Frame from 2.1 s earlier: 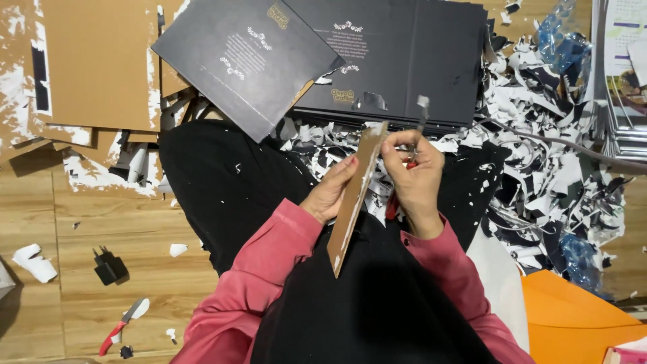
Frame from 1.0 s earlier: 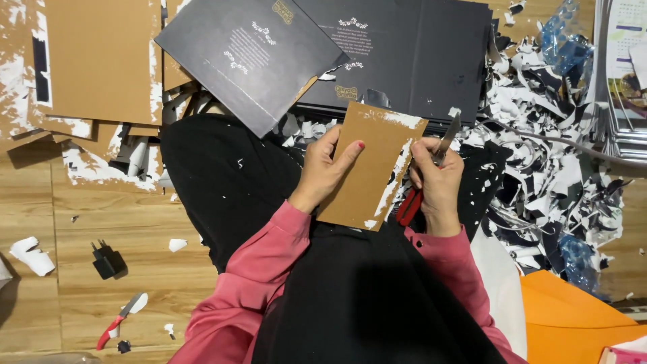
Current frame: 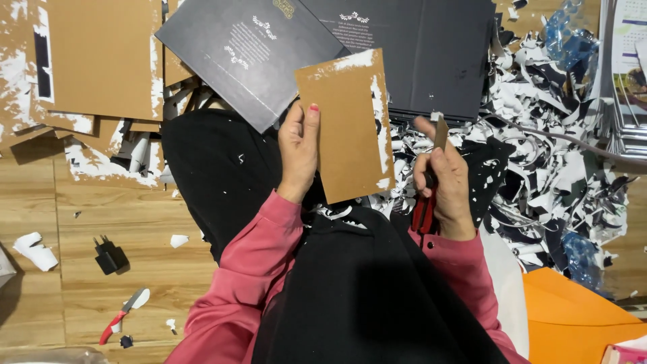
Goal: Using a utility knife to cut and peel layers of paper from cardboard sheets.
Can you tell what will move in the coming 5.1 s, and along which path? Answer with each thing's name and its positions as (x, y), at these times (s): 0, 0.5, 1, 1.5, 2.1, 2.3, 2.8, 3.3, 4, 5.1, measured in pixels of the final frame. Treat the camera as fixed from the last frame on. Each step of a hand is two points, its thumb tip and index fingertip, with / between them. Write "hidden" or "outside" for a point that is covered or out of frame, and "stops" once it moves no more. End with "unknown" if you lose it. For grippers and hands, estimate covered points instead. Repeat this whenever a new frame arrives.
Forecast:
small brown cardboard piece: (351, 124) (358, 124) (351, 165) (356, 163) (375, 131) (388, 146) (388, 158) (366, 158) (360, 132) (362, 87)
red utility knife: (430, 179) (431, 170) (411, 174) (415, 176) (438, 170) (452, 180) hidden hidden (431, 181) hidden
left hand: (310, 107)/(321, 109) (323, 105)/(330, 103) (390, 146)/(395, 117) (384, 124)/(368, 135) (376, 135)/(382, 119) (381, 148)/(399, 137) (393, 157)/(408, 147) (363, 133)/(361, 137) (338, 89)/(342, 96) (367, 126)/(363, 137)
right hand: (437, 148)/(420, 120) (404, 161)/(406, 141) (381, 175)/(384, 171) (387, 177)/(389, 177) (448, 153)/(431, 130) (469, 161)/(469, 119) (437, 170)/(433, 142) (431, 185)/(426, 165) (399, 181)/(403, 177) (406, 170)/(396, 141)

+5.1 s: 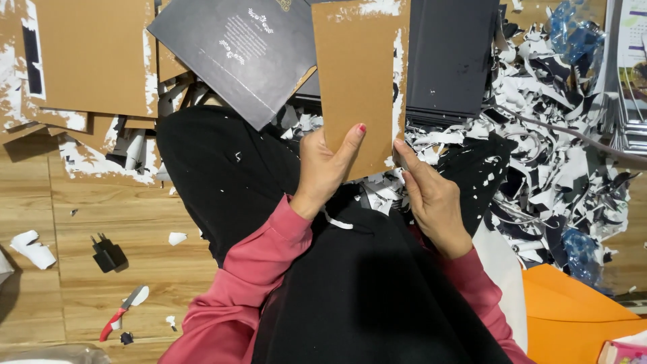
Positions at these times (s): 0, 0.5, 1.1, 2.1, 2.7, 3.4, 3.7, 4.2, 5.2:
small brown cardboard piece: (361, 86) (329, 66) (341, 82) (408, 124) (381, 111) (353, 121) (358, 113) stops
red utility knife: hidden (407, 172) (407, 148) hidden hidden hidden hidden hidden hidden
left hand: (366, 126)/(362, 138) (336, 108)/(339, 109) (318, 97)/(314, 43) (421, 107)/(433, 84) (382, 98)/(404, 75) (339, 115)/(358, 71) (346, 106)/(368, 76) (351, 103)/(372, 72) (345, 104)/(363, 71)
right hand: (405, 171)/(395, 141) (407, 178)/(413, 138) (407, 157)/(406, 121) (530, 110)/(525, 83) (413, 160)/(398, 135) (434, 136)/(433, 112) (417, 166)/(416, 129) (406, 173)/(401, 137) (437, 160)/(439, 123)

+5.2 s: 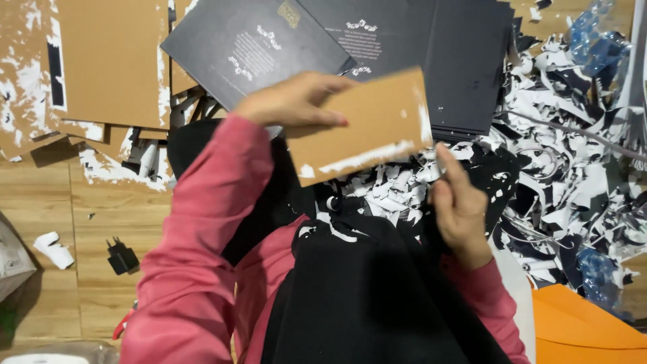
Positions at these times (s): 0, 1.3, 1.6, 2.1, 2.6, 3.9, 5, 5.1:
small brown cardboard piece: (360, 126) (65, 130) stops
red utility knife: hidden (382, 198) (410, 185) (384, 161) (383, 149) (390, 144) (402, 200) (402, 198)
cardboard panel with black printed cover: (256, 53) (263, 51) (352, 67) (348, 76) (352, 80) (352, 69) (347, 81) (346, 80)
left hand: (345, 125)/(364, 91) (198, 55)/(189, 37) (283, 45)/(282, 32) (360, 58)/(342, 18) (359, 58)/(344, 19) (371, 72)/(367, 31) (378, 144)/(371, 124) (380, 147)/(369, 119)
right hand: (436, 183)/(439, 145) (385, 210)/(382, 179) (413, 193)/(418, 159) (386, 170)/(384, 138) (388, 160)/(384, 131) (393, 151)/(389, 125) (406, 197)/(389, 175) (407, 190)/(392, 170)

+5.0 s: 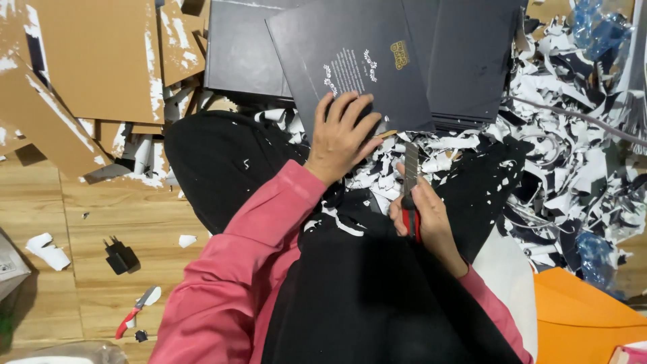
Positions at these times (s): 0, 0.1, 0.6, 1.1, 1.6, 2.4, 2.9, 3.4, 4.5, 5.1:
red utility knife: (410, 192) (411, 190) (406, 188) (410, 162) (393, 157) (403, 78) (400, 66) (396, 95) (499, 56) (485, 79)
cardboard panel with black printed cover: (350, 69) (349, 69) (350, 68) (348, 67) (348, 67) (354, 66) (356, 49) (358, 51) (357, 50) (356, 45)
wide black-and-white paper scrap: hidden hidden hidden hidden hidden hidden hidden hidden (433, 62) (424, 85)
small black paper scrap: hidden hidden hidden hidden hidden (361, 117) (237, 126) (301, 195) hidden hidden
left hand: (385, 134)/(377, 115) (387, 138)/(375, 109) (387, 136)/(377, 109) (382, 125)/(377, 125) (380, 118)/(370, 128) (355, 102)/(358, 103) (227, 112)/(227, 103) (285, 155)/(299, 144) (341, 57)/(320, 17) (404, 128)/(401, 55)
right hand: (415, 189)/(396, 166) (416, 181)/(399, 161) (403, 196)/(398, 176) (403, 178)/(417, 142) (392, 178)/(396, 143) (383, 107)/(407, 68) (380, 98)/(407, 55) (376, 115)/(403, 76) (483, 60)/(480, 69) (462, 72)/(454, 80)

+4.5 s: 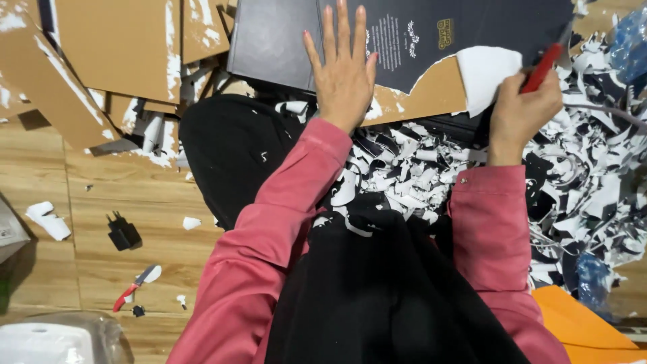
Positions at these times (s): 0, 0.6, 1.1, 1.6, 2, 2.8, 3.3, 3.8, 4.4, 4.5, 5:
red utility knife: (541, 69) (529, 94) (522, 85) (526, 97) (474, 171) (455, 179) (474, 168) (443, 154) (439, 133) (461, 131) (467, 130)
cardboard panel with black printed cover: (394, 45) (393, 40) (400, 36) (392, 46) (374, 108) (376, 76) (376, 71) stops
wide black-and-white paper scrap: (487, 75) (483, 94) (530, 74) (509, 94) (385, 196) stops
left hand: (376, 50)/(361, 5) (430, 133)/(441, 56) (391, 76)/(433, 56) (339, 43)/(341, 29) (354, 62)/(361, 41) (447, 118)/(431, 47) (411, 153)/(435, 59) (406, 154)/(420, 50) (398, 156)/(417, 55) stops
right hand: (523, 71)/(518, 80) (506, 84)/(494, 90) (501, 75)/(490, 65) (498, 88)/(499, 93) (475, 178)/(493, 147) (455, 196)/(462, 169) (466, 183)/(483, 160) (431, 160)/(450, 139) (433, 149)/(447, 136) (446, 135)/(450, 139) (450, 136)/(450, 145)

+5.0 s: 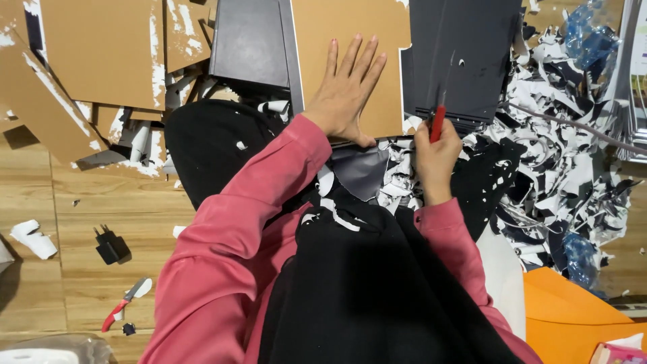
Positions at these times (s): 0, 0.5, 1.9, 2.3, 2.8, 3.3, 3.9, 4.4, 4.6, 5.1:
red utility knife: (439, 116) (448, 132) (450, 104) (447, 85) (462, 125) (463, 155) (433, 176) (429, 161) (430, 162) (464, 169)
cardboard panel with black printed cover: (349, 63) (348, 65) (366, 65) (344, 33) (231, 16) (320, 24) (392, 62) stops
long torn paper strip: hidden hidden (431, 123) (389, 91) (371, 104) (389, 159) stops
left hand: (373, 146)/(385, 54) (397, 145)/(390, 52) (405, 145)/(427, 84) (365, 69)/(365, 48) (142, 67)/(163, 64) (260, 94)/(275, 93) (386, 70)/(381, 41) (399, 56)/(393, 15) (400, 55)/(391, 14) (425, 115)/(429, 72)
right hand: (424, 123)/(425, 132) (417, 137)/(431, 127) (419, 107)/(420, 112) (412, 85)/(410, 92) (446, 113)/(440, 123) (443, 148)/(458, 130) (437, 192)/(438, 166) (435, 173)/(436, 150) (428, 175)/(433, 149) (459, 177)/(458, 157)

